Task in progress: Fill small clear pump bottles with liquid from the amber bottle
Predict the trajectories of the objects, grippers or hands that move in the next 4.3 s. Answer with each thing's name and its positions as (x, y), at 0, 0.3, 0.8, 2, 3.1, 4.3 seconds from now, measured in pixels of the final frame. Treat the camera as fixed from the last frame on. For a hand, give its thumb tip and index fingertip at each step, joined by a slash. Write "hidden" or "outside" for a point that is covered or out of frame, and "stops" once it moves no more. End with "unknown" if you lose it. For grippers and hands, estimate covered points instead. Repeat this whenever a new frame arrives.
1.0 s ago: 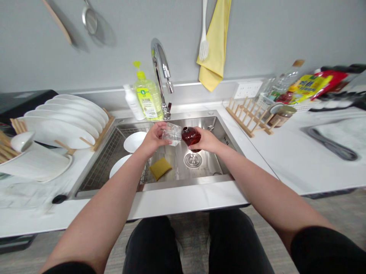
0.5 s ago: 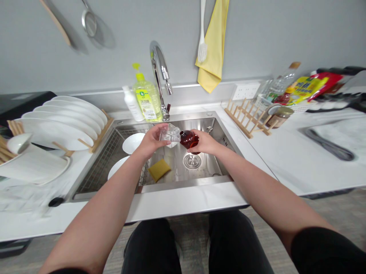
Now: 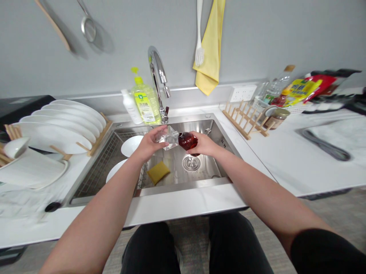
right hand: (188, 153)/(185, 139) (187, 154)/(185, 139) (187, 155)/(185, 140) (187, 156)/(184, 141) (187, 157)/(185, 144) (186, 161)/(186, 148)

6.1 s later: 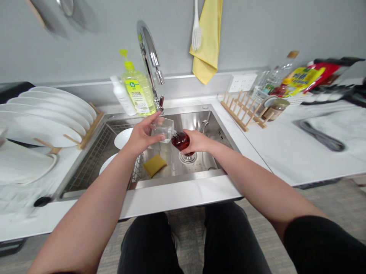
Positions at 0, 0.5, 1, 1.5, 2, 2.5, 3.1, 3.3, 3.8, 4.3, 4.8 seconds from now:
small clear plastic bottle: (164, 129) (164, 129) (165, 128) (165, 125) (168, 118) (172, 114) (176, 109) (178, 107) (183, 104) stops
amber bottle: (181, 141) (181, 141) (181, 142) (181, 141) (182, 138) (183, 137) (183, 135) (183, 133) stops
left hand: (165, 139)/(161, 113) (167, 139)/(161, 113) (167, 138)/(162, 111) (170, 136)/(164, 107) (174, 128)/(170, 96) (178, 125)/(175, 94) (180, 120)/(181, 88) (182, 118)/(182, 87) (186, 117)/(191, 86) (185, 111)/(191, 84) (184, 115)/(193, 87)
right hand: (182, 154)/(181, 141) (181, 155)/(180, 140) (181, 155)/(178, 139) (180, 154)/(178, 139) (178, 151)/(179, 135) (178, 148)/(179, 132) (178, 146)/(179, 129) (178, 145)/(180, 127) stops

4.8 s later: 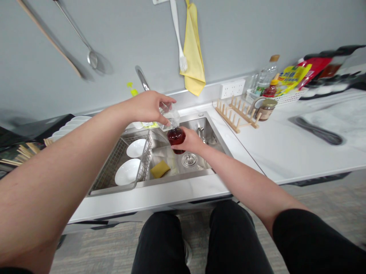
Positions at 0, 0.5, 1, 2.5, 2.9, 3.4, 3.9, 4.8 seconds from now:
small clear plastic bottle: (169, 116) (170, 115) (170, 116) (158, 131) (154, 137) (153, 147) (150, 181) (146, 183)
amber bottle: (176, 139) (176, 139) (176, 139) (177, 140) (179, 139) (185, 141) (203, 180) (202, 181)
left hand: (169, 126)/(176, 104) (169, 124)/(177, 106) (170, 120)/(175, 104) (162, 138)/(152, 120) (155, 143)/(146, 134) (154, 151)/(149, 143) (147, 189)/(150, 177) (144, 192)/(146, 177)
right hand: (171, 148)/(174, 133) (171, 148)/(174, 133) (171, 148)/(174, 135) (172, 150)/(173, 135) (173, 148)/(176, 134) (177, 151)/(182, 134) (192, 197)/(196, 169) (206, 201)/(221, 175)

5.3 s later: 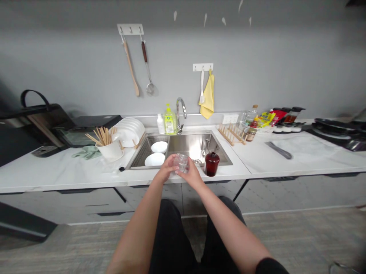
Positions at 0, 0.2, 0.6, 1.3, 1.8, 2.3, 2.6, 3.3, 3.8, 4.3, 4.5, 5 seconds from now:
white pump head with tube: hidden hidden hidden hidden (115, 169) (121, 165) (160, 160) (176, 163) stops
left hand: (180, 168)/(178, 157) (179, 167)/(179, 155) (161, 157)/(162, 155) (111, 171)/(110, 171) (124, 167)/(116, 169) (128, 164)/(122, 164) (163, 162)/(161, 158) (173, 165)/(178, 163) (174, 166)/(179, 163) (177, 165)/(179, 161) (177, 165)/(182, 157) (178, 165)/(177, 165)
right hand: (175, 173)/(185, 156) (175, 170)/(181, 158) (177, 171)/(183, 162) (176, 172)/(182, 165) (176, 172)/(181, 165) (176, 175)/(180, 164) stops

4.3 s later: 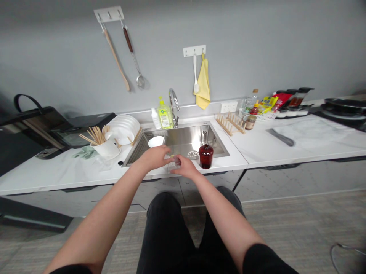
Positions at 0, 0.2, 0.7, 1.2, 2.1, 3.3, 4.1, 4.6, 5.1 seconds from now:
small clear plastic bottle: (173, 163) (173, 163) (174, 163) (174, 163) (174, 164) (172, 163) (97, 173) (102, 169) (99, 170)
white pump head with tube: (168, 157) (167, 158) (168, 158) (168, 159) (168, 158) (166, 158) (91, 169) hidden hidden
left hand: (169, 160)/(171, 156) (169, 160)/(174, 152) (170, 160)/(170, 160) (171, 162)/(175, 154) (171, 157)/(167, 159) (172, 164)/(164, 155) (104, 172)/(91, 172) (113, 165)/(105, 160) (124, 161)/(121, 159)

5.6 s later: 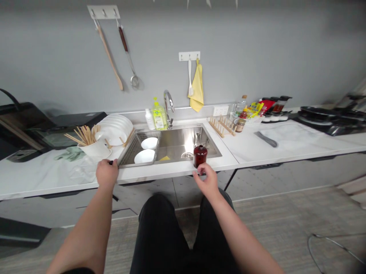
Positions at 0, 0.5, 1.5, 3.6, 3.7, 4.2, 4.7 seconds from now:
amber bottle: (200, 157) (199, 157) (194, 157) (193, 157) (192, 157) (192, 155) (149, 163)
black bottle cap: (111, 162) (112, 163) (193, 145) (191, 148) (191, 148) (192, 149) (145, 155)
left hand: (116, 160)/(111, 162) (118, 161)/(114, 162) (195, 145)/(192, 144) (195, 150)/(192, 142) (194, 149)/(192, 141) (198, 157)/(191, 145) (156, 163)/(144, 154)
right hand: (193, 171)/(196, 170) (193, 165)/(198, 149) (189, 168)/(188, 154) (188, 168)/(189, 159) (188, 168)/(189, 160) (188, 168)/(186, 157) (188, 174)/(185, 158)

